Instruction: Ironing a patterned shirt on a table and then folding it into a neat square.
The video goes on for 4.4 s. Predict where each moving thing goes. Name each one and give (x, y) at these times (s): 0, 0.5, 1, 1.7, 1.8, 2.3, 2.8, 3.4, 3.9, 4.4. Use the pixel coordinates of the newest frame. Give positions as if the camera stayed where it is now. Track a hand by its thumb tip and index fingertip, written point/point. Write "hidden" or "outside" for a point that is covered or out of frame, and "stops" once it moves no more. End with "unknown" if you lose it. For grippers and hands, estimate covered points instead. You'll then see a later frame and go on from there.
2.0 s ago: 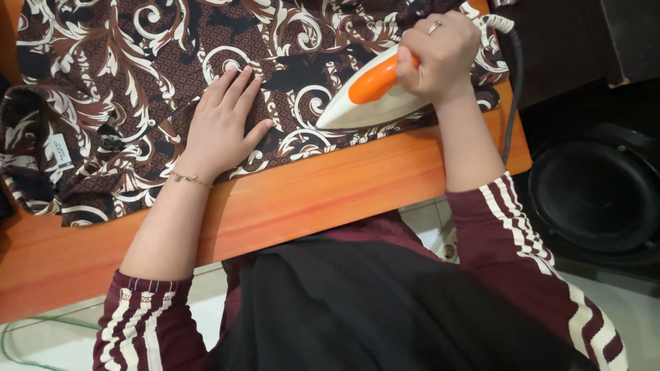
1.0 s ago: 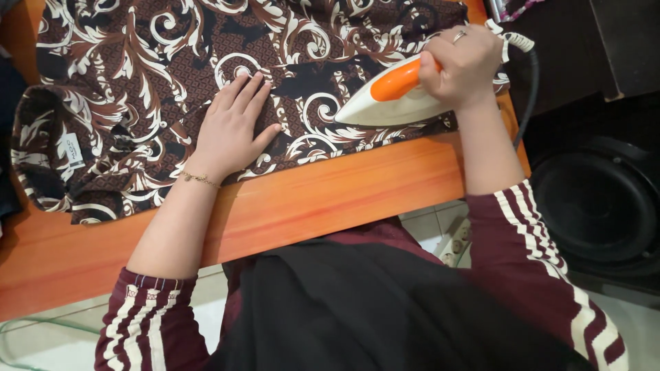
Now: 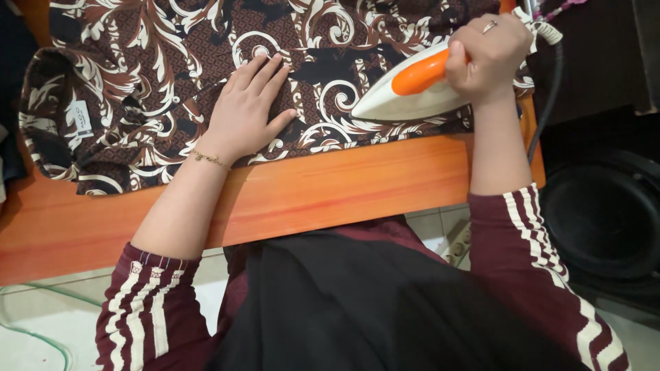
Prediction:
white and orange iron: (438, 82) (436, 81) (432, 82) (430, 61) (429, 53) (429, 61) (430, 62) (431, 59) (429, 67) (473, 76)
right hand: (457, 39)/(456, 52) (457, 36)/(456, 52) (451, 37)/(447, 50) (453, 13)/(461, 31) (454, 1)/(463, 25) (453, 9)/(461, 30) (457, 11)/(463, 30) (453, 5)/(463, 28) (444, 17)/(455, 33) (496, 27)/(504, 50)

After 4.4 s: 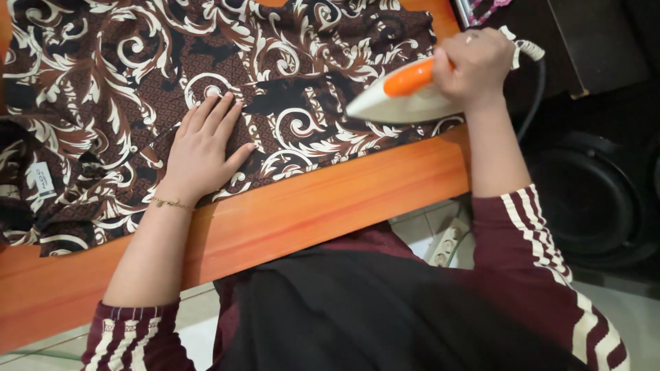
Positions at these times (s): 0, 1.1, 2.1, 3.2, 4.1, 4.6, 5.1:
white and orange iron: (428, 91) (533, 153) (516, 139) (510, 163) stops
brown patterned batik shirt: (250, 101) (250, 101) (250, 101) (250, 101) (209, 126) (195, 100) (194, 165)
left hand: (252, 146)/(239, 103) (179, 232)/(160, 185) (151, 254)/(133, 209) (86, 55)/(50, 16) outside outside outside
right hand: (440, 44)/(452, 64) (551, 139)/(569, 120) (532, 118)/(550, 96) (351, 10)/outside (366, 0)/outside outside (427, 60)/(411, 53)

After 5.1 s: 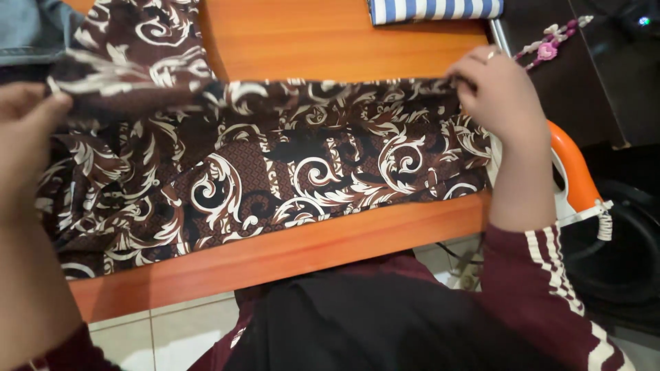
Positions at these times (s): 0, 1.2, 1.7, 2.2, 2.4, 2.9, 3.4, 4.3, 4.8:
brown patterned batik shirt: (263, 155) (264, 182) (264, 182) (266, 182) (266, 182) (267, 182) (267, 180) (261, 176) (263, 184)
left hand: (69, 98)/(65, 97) (125, 194)/(125, 202) stops
right hand: (463, 84)/(448, 77) (441, 171)/(430, 166) (440, 168)/(431, 162) stops

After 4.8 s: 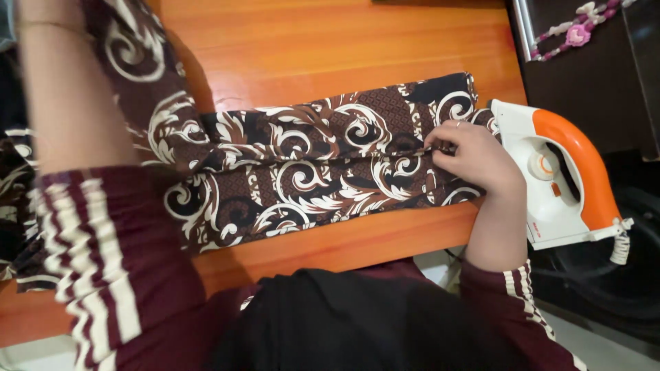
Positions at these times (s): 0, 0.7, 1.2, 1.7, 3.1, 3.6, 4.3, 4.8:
brown patterned batik shirt: (247, 170) (237, 179) (243, 171) (242, 174) (247, 166) stops
right hand: (433, 156)/(429, 148) (445, 149)/(434, 142) (442, 130)/(437, 128) (438, 93)/(433, 88) (451, 120)/(406, 88) (330, 103)/(329, 58) (377, 98)/(387, 61) (375, 99)/(389, 60)

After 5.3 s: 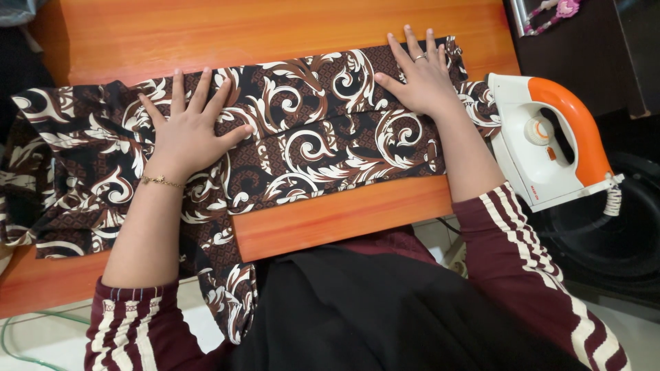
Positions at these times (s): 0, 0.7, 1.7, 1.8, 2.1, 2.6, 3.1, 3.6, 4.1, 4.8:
left hand: (253, 126)/(229, 80) (253, 126)/(229, 80) (252, 127)/(229, 81) (253, 128)/(230, 81) (255, 130)/(229, 80) (297, 124)/(286, 79) stops
right hand: (376, 74)/(389, 34) (376, 74)/(389, 34) (381, 64)/(404, 27) (388, 57)/(410, 25) (382, 63)/(410, 20) (298, 102)/(298, 55) (353, 78)/(357, 40) stops

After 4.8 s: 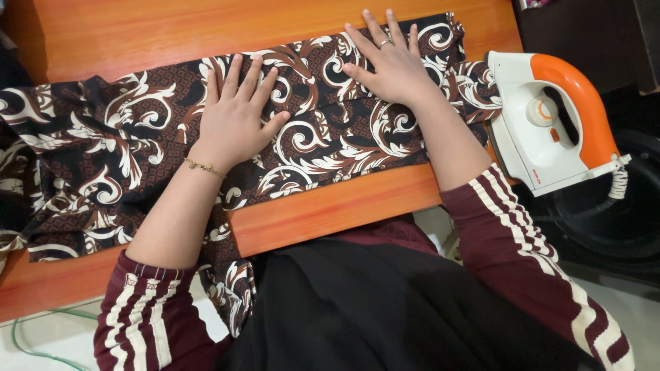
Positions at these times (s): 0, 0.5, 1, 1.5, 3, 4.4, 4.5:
right hand: (343, 65)/(346, 24) (344, 66)/(347, 24) (344, 66)/(347, 25) (343, 67)/(347, 25) (375, 37)/(385, 4) (369, 39)/(385, 2) (350, 47)/(365, 2)

